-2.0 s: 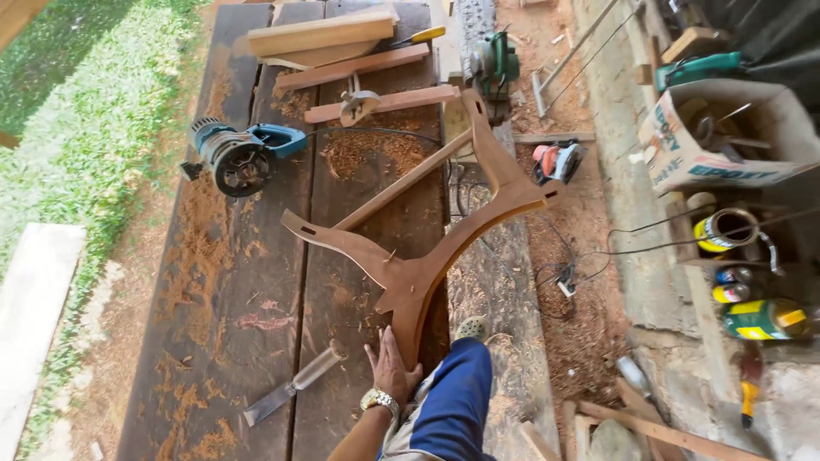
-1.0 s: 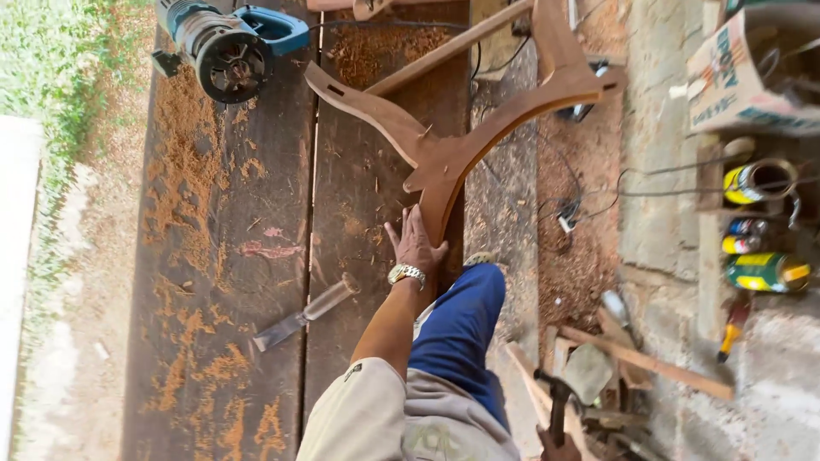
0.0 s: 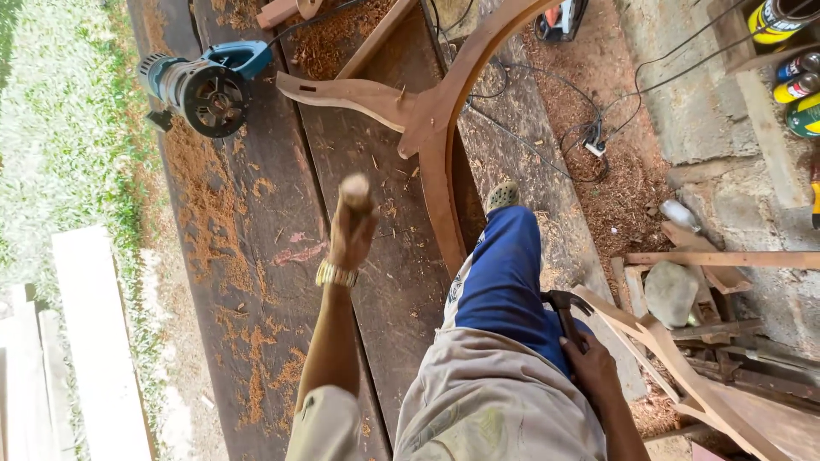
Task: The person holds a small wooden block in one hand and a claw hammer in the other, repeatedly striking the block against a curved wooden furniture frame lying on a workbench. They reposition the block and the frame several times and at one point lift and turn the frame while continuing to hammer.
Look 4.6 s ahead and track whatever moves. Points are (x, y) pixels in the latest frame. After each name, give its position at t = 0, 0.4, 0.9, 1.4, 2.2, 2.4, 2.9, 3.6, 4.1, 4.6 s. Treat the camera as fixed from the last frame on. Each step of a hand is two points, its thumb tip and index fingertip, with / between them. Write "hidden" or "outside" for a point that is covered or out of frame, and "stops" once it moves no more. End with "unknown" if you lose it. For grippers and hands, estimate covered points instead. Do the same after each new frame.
wood-handled chisel: (355, 202) (500, 120) (494, 124) (492, 121) (492, 116) (496, 121) (488, 139) (483, 148) (473, 153) (483, 151)
claw hammer: (569, 328) (604, 319) (620, 310) (619, 309) (612, 314) (610, 306) (595, 271) (580, 197) (518, 183) (536, 160)
left hand: (379, 211)/(369, 194) (521, 140)/(515, 106) (520, 140)/(510, 122) (517, 134)/(504, 123) (516, 130)/(500, 126) (515, 138)/(500, 125) (505, 154)/(497, 135) (502, 161)/(497, 137) stops
right hand: (562, 338)/(574, 334) (583, 330)/(593, 325) (597, 319)/(611, 308) (597, 321)/(611, 310) (592, 327)/(608, 316) (590, 320)/(605, 307) (574, 286)/(590, 264) (562, 234)/(582, 190) (512, 212)/(530, 166) (521, 197)/(542, 154)

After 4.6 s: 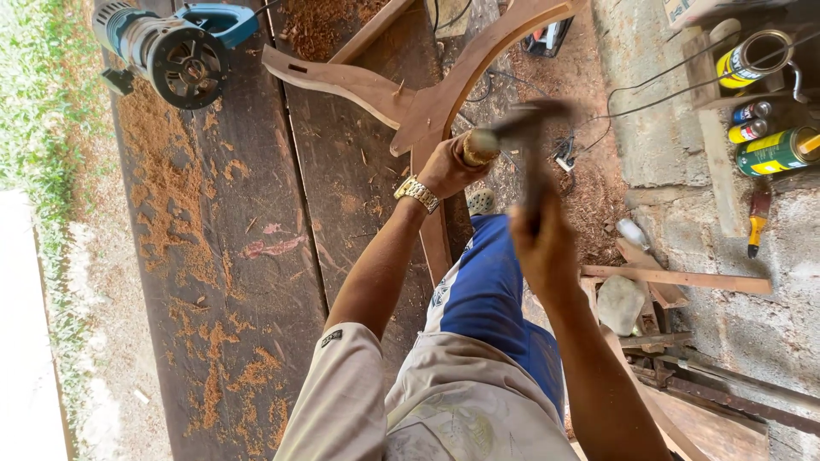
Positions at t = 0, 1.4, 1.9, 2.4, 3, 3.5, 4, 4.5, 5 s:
wood-handled chisel: (473, 154) (460, 154) (442, 132) (463, 135) (465, 142) (455, 148) stops
claw hammer: (536, 173) (529, 174) (536, 210) (569, 218) (560, 211) (515, 177) (509, 181) (488, 190) (540, 218)
left hand: (493, 171)/(490, 142) (481, 173)/(475, 156) (475, 136)/(462, 138) (489, 155)/(477, 146) (486, 163)/(481, 146) (481, 165)/(483, 139) (462, 172)/(458, 159) (448, 178)/(453, 174) (455, 128)/(473, 125)
right hand: (516, 208)/(544, 168) (513, 219)/(545, 173) (518, 244)/(542, 223) (543, 252)/(570, 228) (535, 246)/(566, 218) (508, 218)/(536, 176) (498, 221)/(534, 177) (489, 232)/(516, 186) (530, 245)/(555, 220)

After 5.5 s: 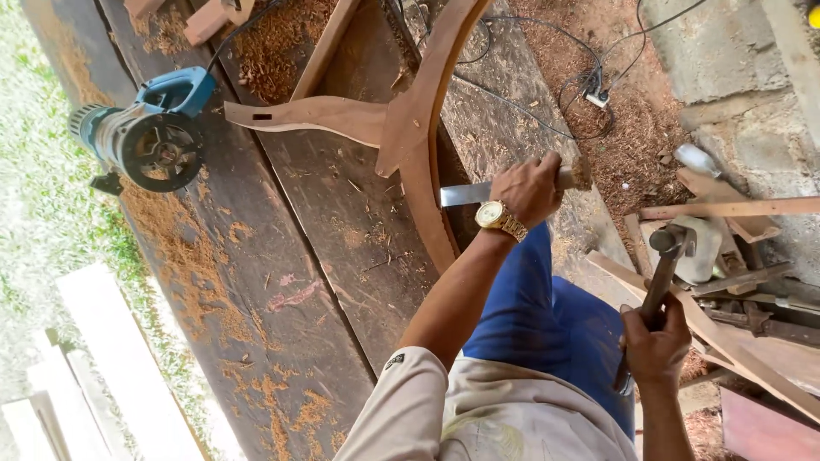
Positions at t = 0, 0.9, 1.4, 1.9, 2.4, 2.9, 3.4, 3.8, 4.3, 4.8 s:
wood-handled chisel: (510, 187) (508, 188) (511, 186) (503, 188) (445, 145) (439, 143) (441, 141) (439, 140) (437, 136) (443, 170)
claw hammer: (657, 288) (642, 237) (618, 217) (613, 231) (625, 274) (624, 281) (623, 280) (623, 281) (618, 284) (588, 261)
left hand: (558, 183)/(552, 167) (552, 191)/(546, 170) (552, 180)/(547, 169) (552, 177)/(555, 158) (484, 157)/(472, 146) (472, 154)/(459, 148) (474, 151)/(463, 141) (474, 149)/(462, 141) (471, 145)/(459, 137) (477, 184)/(469, 159)
right hand: (624, 307)/(643, 287) (617, 256)/(633, 237) (593, 235)/(605, 215) (594, 250)/(611, 222) (603, 294)/(622, 269) (600, 305)/(622, 278) (600, 305)/(619, 278) (599, 307)/(618, 278) (595, 309)/(611, 286) (570, 291)/(591, 263)

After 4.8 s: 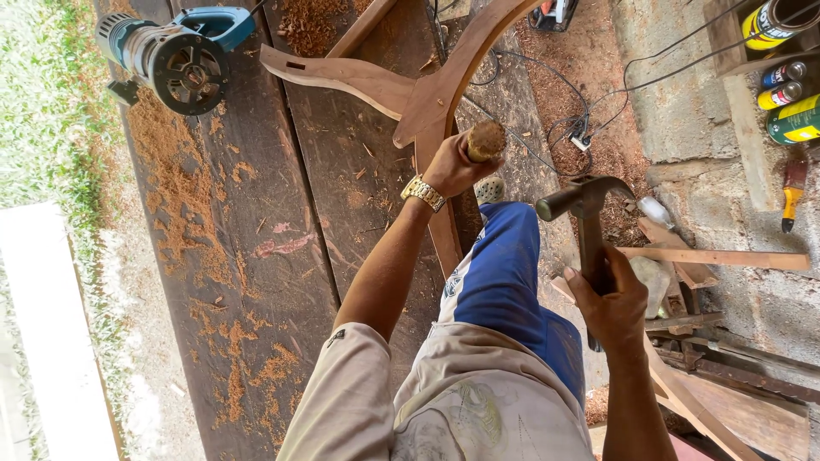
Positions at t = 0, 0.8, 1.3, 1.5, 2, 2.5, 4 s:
claw hammer: (591, 246) (570, 210) (528, 187) (530, 183) (523, 181) (524, 187) (509, 202)
left hand: (503, 165)/(499, 144) (501, 171)/(497, 148) (499, 176)/(497, 155) (498, 176)/(496, 154) (498, 173)/(497, 152) (499, 177)/(497, 155) (487, 188)/(487, 154)
right hand: (571, 270)/(592, 248) (550, 241)/(576, 206) (526, 219)/(546, 182) (532, 220)/(551, 179) (530, 218)/(546, 168) (533, 220)/(549, 170) (517, 239)/(531, 190)

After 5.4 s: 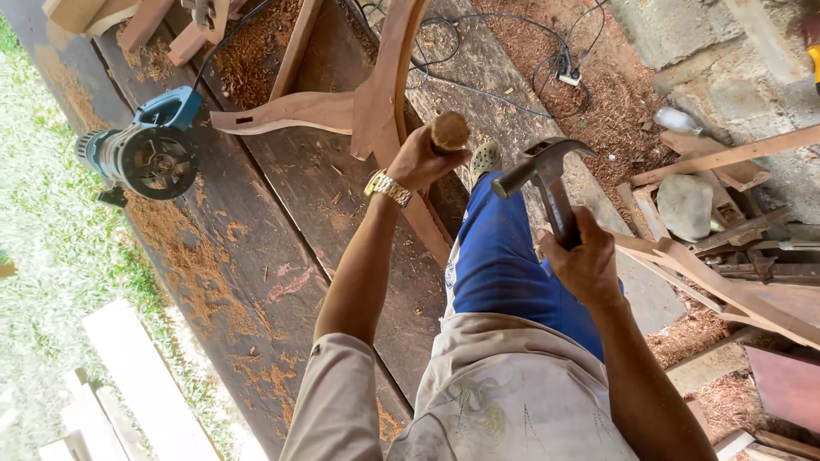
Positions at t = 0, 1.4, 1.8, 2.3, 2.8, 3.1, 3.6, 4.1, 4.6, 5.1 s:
wood-handled chisel: (445, 141) (489, 164) (456, 118) (411, 142) (411, 139) (411, 140) (423, 168) stops
claw hammer: (556, 202) (580, 181) (597, 207) (578, 224) (578, 230) (576, 231) (544, 215) (502, 202) (496, 200) (494, 197)
left hand: (471, 157)/(464, 133) (528, 156)/(523, 137) (484, 128)/(470, 96) (442, 148)/(432, 142) (442, 145)/(431, 142) (444, 145)/(434, 143) (452, 176)/(443, 157) stops
right hand: (543, 233)/(563, 229) (571, 197)/(575, 175) (576, 225)/(586, 203) (561, 250)/(572, 226) (562, 260)/(574, 238) (560, 261)/(572, 234) (529, 248)/(541, 215) (494, 239)/(508, 198) (490, 239)/(502, 197) (490, 237)/(502, 194)

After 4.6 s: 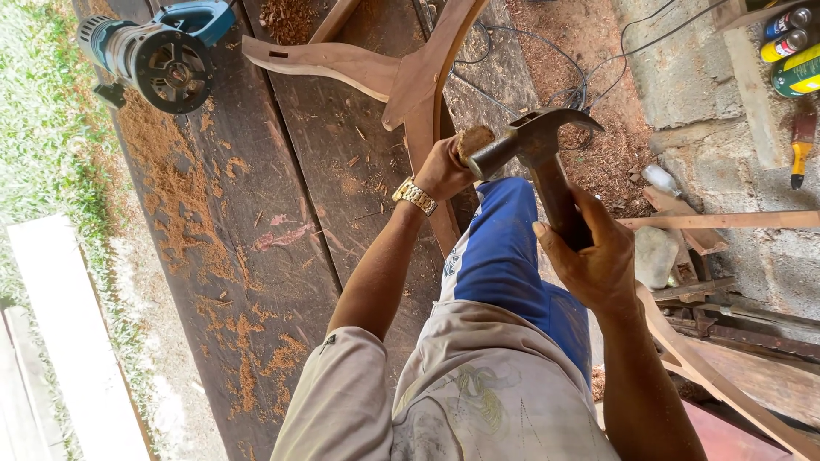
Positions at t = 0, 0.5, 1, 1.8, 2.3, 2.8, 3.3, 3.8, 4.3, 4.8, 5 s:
wood-handled chisel: (466, 149) (462, 147) (460, 151) (469, 161) (464, 159) hidden hidden hidden (414, 161) (415, 259) (418, 271)
claw hammer: (553, 190) (554, 186) (542, 181) (514, 183) (505, 174) (508, 175) (502, 183) (512, 194) (600, 339) (586, 334) (584, 330)
left hand: (490, 173)/(486, 150) (488, 172)/(484, 146) (491, 168)/(485, 142) (488, 172)/(488, 146) (487, 166)/(480, 143) (486, 171)/(484, 147) (480, 177)/(479, 148) (477, 183)/(475, 148) (446, 160)/(439, 154) (413, 265)/(407, 241) (418, 288)/(405, 249)
right hand: (537, 226)/(561, 187) (538, 224)/(563, 185) (529, 218)/(551, 174) (515, 220)/(531, 174) (513, 202)/(528, 156) (521, 203)/(531, 160) (514, 207)/(524, 167) (522, 228)/(534, 180) (584, 345)/(592, 351) (570, 330)/(578, 347) (566, 326)/(574, 347)

